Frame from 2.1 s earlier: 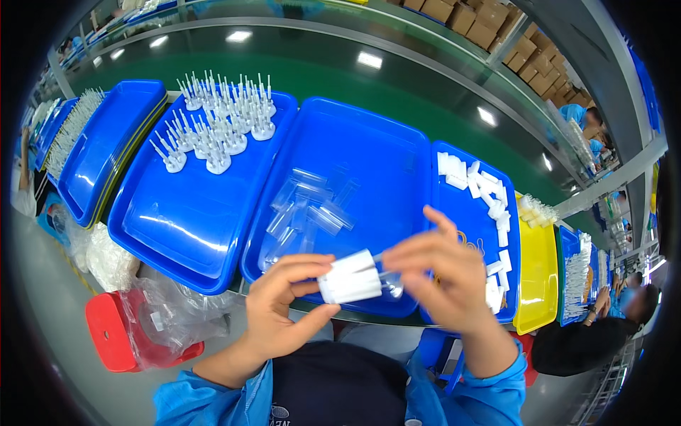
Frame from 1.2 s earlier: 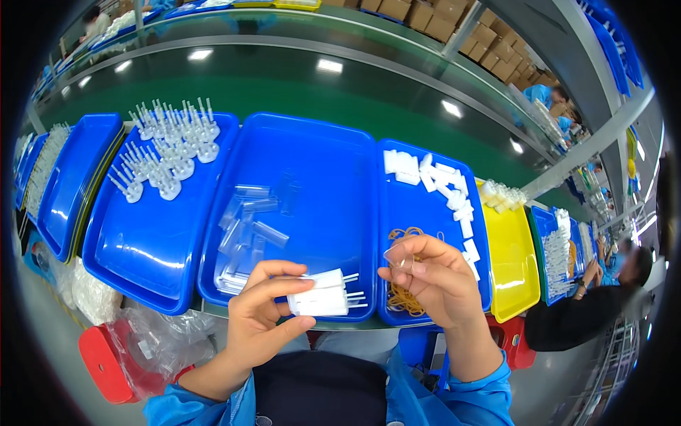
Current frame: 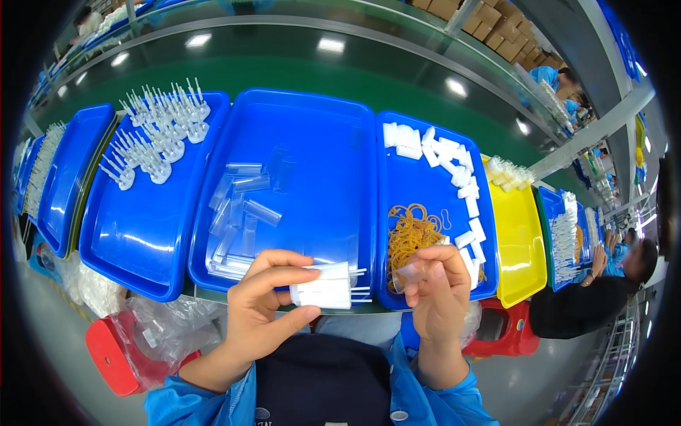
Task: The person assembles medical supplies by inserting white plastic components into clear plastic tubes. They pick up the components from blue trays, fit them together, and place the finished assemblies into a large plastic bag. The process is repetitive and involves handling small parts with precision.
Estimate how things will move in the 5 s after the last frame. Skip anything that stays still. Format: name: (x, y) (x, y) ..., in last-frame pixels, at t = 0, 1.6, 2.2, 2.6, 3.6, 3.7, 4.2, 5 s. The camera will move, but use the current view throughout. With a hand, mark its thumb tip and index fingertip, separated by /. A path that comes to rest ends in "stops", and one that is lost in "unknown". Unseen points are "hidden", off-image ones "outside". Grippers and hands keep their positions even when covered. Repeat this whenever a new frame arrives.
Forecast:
white multi-pin cartridge assembly: (323, 286) (326, 296) (323, 289) (323, 289) (328, 285) (333, 275) (318, 268) (250, 249)
clear plastic tube: (410, 275) (373, 293) (378, 290) (377, 295) (374, 269) (377, 255) (327, 273) hidden
left hand: (318, 311)/(316, 273) (327, 320)/(327, 290) (326, 315)/(324, 282) (328, 315)/(326, 282) (324, 312)/(315, 267) (323, 300)/(320, 266) (317, 295)/(299, 256) (250, 276)/(231, 230)
right hand: (436, 264)/(423, 251) (380, 291)/(389, 274) (393, 289)/(395, 272) (386, 296)/(393, 280) (356, 289)/(396, 238) (323, 296)/(391, 236) (297, 292)/(347, 248) (314, 261)/(310, 246)

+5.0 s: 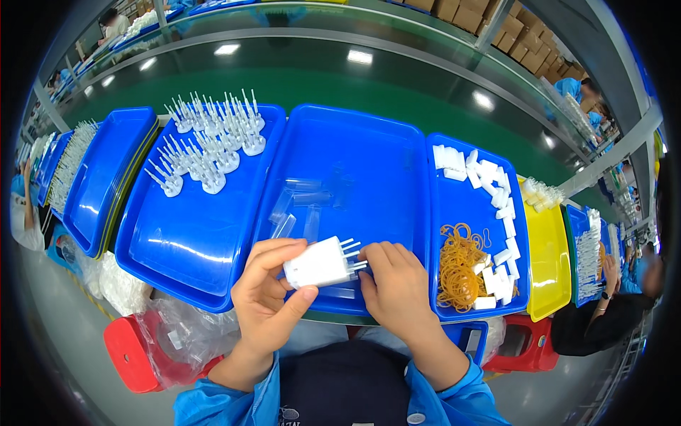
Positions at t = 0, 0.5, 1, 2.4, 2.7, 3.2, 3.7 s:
white multi-pin cartridge assembly: (318, 264) (356, 283) (359, 285) (359, 288) (359, 289) (372, 283) (364, 284)
clear plastic tube: (361, 266) (418, 273) (411, 284) (407, 288) (404, 289) (406, 264) (370, 287)
left hand: (316, 289)/(301, 245) (352, 310)/(350, 273) (353, 311)/(352, 273) (357, 311)/(365, 286) (356, 312)/(363, 293) (376, 301)/(364, 274) (373, 305)/(354, 269)
right hand: (368, 274)/(367, 261) (432, 272)/(432, 257) (427, 281)/(424, 268) (417, 292)/(421, 276) (412, 285)/(412, 268) (349, 305)/(420, 244) (345, 308)/(392, 254)

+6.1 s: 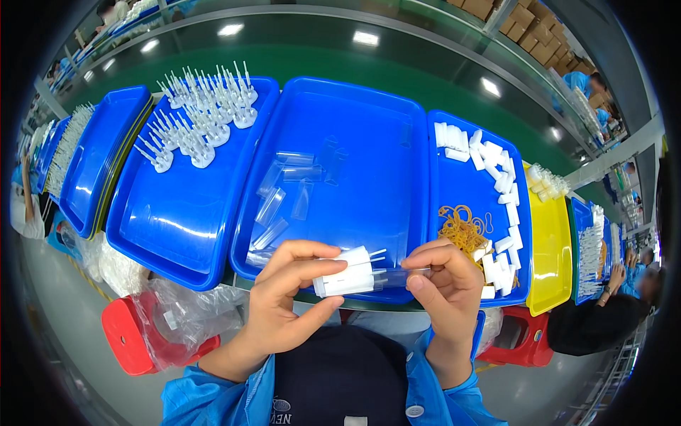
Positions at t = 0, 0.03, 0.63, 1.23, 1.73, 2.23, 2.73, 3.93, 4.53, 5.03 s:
white multi-pin cartridge assembly: (345, 273) (345, 273) (346, 273) (358, 263) (232, 219) (265, 229) (321, 258) (346, 271) (355, 264) (335, 255)
clear plastic tube: (402, 277) (402, 277) (399, 274) (381, 249) hidden hidden hidden hidden hidden hidden
clear plastic tube: hidden hidden hidden hidden hidden (333, 244) (392, 253) (402, 273) (395, 246) (343, 260)
left hand: (339, 298)/(342, 265) (339, 298)/(342, 265) (340, 296)/(351, 277) (360, 287)/(344, 251) (243, 250)/(205, 204) (255, 251)/(239, 207) (320, 288)/(310, 243) (338, 296)/(344, 264) (352, 290)/(337, 243) (342, 283)/(308, 237)
right hand: (407, 280)/(410, 263) (408, 280)/(410, 264) (401, 278)/(404, 264) (337, 287)/(392, 236) (324, 266)/(312, 242) (346, 258)/(347, 244) (389, 267)/(389, 247) (411, 276)/(412, 260) (355, 281)/(410, 225) (314, 285)/(360, 227)

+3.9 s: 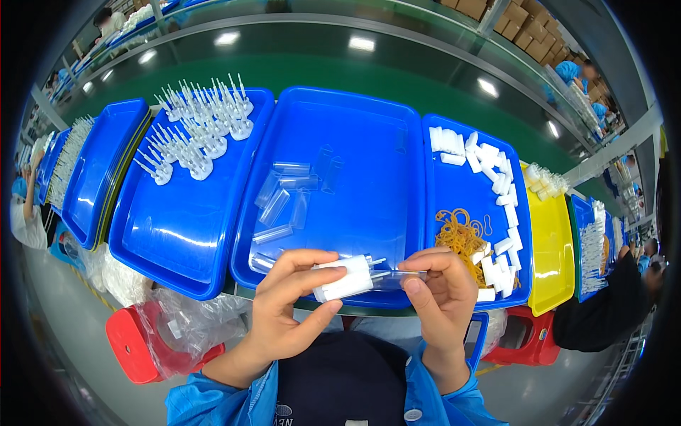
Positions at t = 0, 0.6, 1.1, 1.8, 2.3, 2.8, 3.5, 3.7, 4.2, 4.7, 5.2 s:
white multi-pin cartridge assembly: (344, 278) (353, 270) (332, 263) (299, 266) (338, 282) (344, 282) (346, 280) (350, 282) (366, 271) (346, 255) (344, 258)
clear plastic tube: (399, 279) (392, 253) (340, 267) hidden hidden hidden hidden hidden hidden hidden hidden
clear plastic tube: hidden hidden hidden (384, 242) (413, 267) (402, 282) (397, 281) (391, 278) (372, 277) hidden hidden
left hand: (337, 303)/(341, 271) (351, 297)/(334, 251) (341, 290)/(305, 246) (303, 293)/(281, 255) (336, 309)/(333, 272) (341, 307)/(338, 271) (345, 307)/(350, 283) (348, 307)/(355, 286) (371, 295)/(346, 259) (343, 274)/(330, 234) (340, 276)/(331, 236)
right hand: (408, 282)/(409, 266) (353, 288)/(406, 231) (313, 292)/(355, 235) (393, 260)/(393, 236) (433, 269)/(428, 253) (416, 284)/(415, 270) (411, 283)/(412, 269) (402, 281)/(407, 259) (350, 296)/(394, 252) (474, 275)/(481, 276) (468, 288)/(477, 287)

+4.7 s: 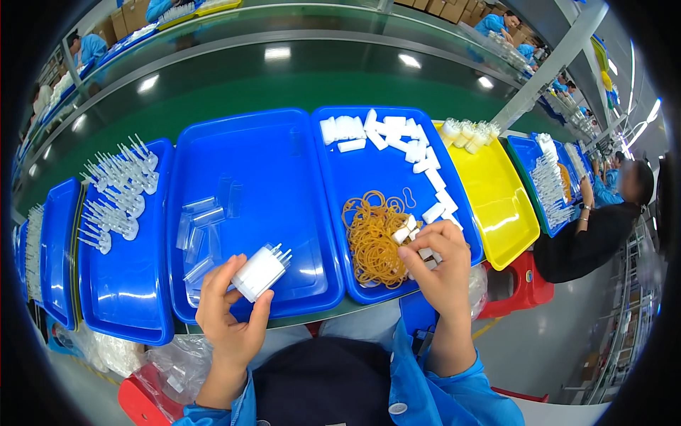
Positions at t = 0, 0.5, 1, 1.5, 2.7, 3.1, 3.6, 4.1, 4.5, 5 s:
white multi-pin cartridge assembly: (260, 273) (261, 275) (264, 276) (290, 294) (280, 274) (358, 310) (486, 166) (477, 158) (475, 149) (459, 145)
tan rubber band: hidden (408, 266) (420, 231) (337, 280) (272, 277) (336, 309) (480, 169) hidden hidden hidden
left hand: (267, 290)/(236, 258) (266, 293)/(239, 259) (264, 294)/(247, 261) (293, 312)/(281, 276) (262, 289)/(263, 245) (316, 293)/(353, 278) (338, 306)/(329, 261) (287, 311)/(253, 259) (108, 243)/(90, 240) (114, 250)/(98, 235)
right hand: (405, 253)/(413, 252) (404, 268)/(413, 264) (436, 228)/(433, 229) (335, 321)/(324, 248) (334, 337)/(348, 248) (319, 319)/(326, 299) (472, 159)/(483, 159) (467, 165)/(469, 159) (480, 145)/(483, 139) (374, 128)/(375, 105)

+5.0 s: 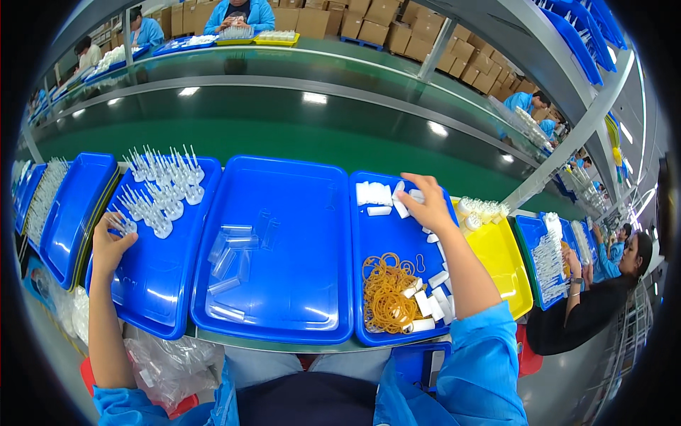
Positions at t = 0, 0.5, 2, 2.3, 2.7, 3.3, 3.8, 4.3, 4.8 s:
white round base with pins: (126, 226) (111, 226) (270, 278) (295, 300) (296, 317) (306, 328) (306, 330) (325, 343) (312, 337)
handful of white plastic inserts: (373, 194) (396, 237) hidden hidden hidden hidden hidden hidden hidden
white plastic insert: hidden hidden hidden (377, 234) (401, 255) (376, 315) (375, 322) (344, 347) (329, 340)
left hand: (133, 239)/(120, 218) (123, 240)/(112, 215) (286, 297)/(266, 255) (302, 322)/(290, 280) (301, 335)/(291, 303) (304, 347)/(298, 309) (304, 349)/(299, 311) (325, 359)/(323, 322) (312, 351)/(307, 322)
right hand: (399, 197)/(403, 177) (384, 254)/(387, 234) (350, 254)/(341, 240) (378, 240)/(378, 231) (390, 268)/(400, 259) (387, 321)/(389, 311) (384, 328)/(387, 315) (346, 353)/(353, 344) (419, 262)/(424, 256)

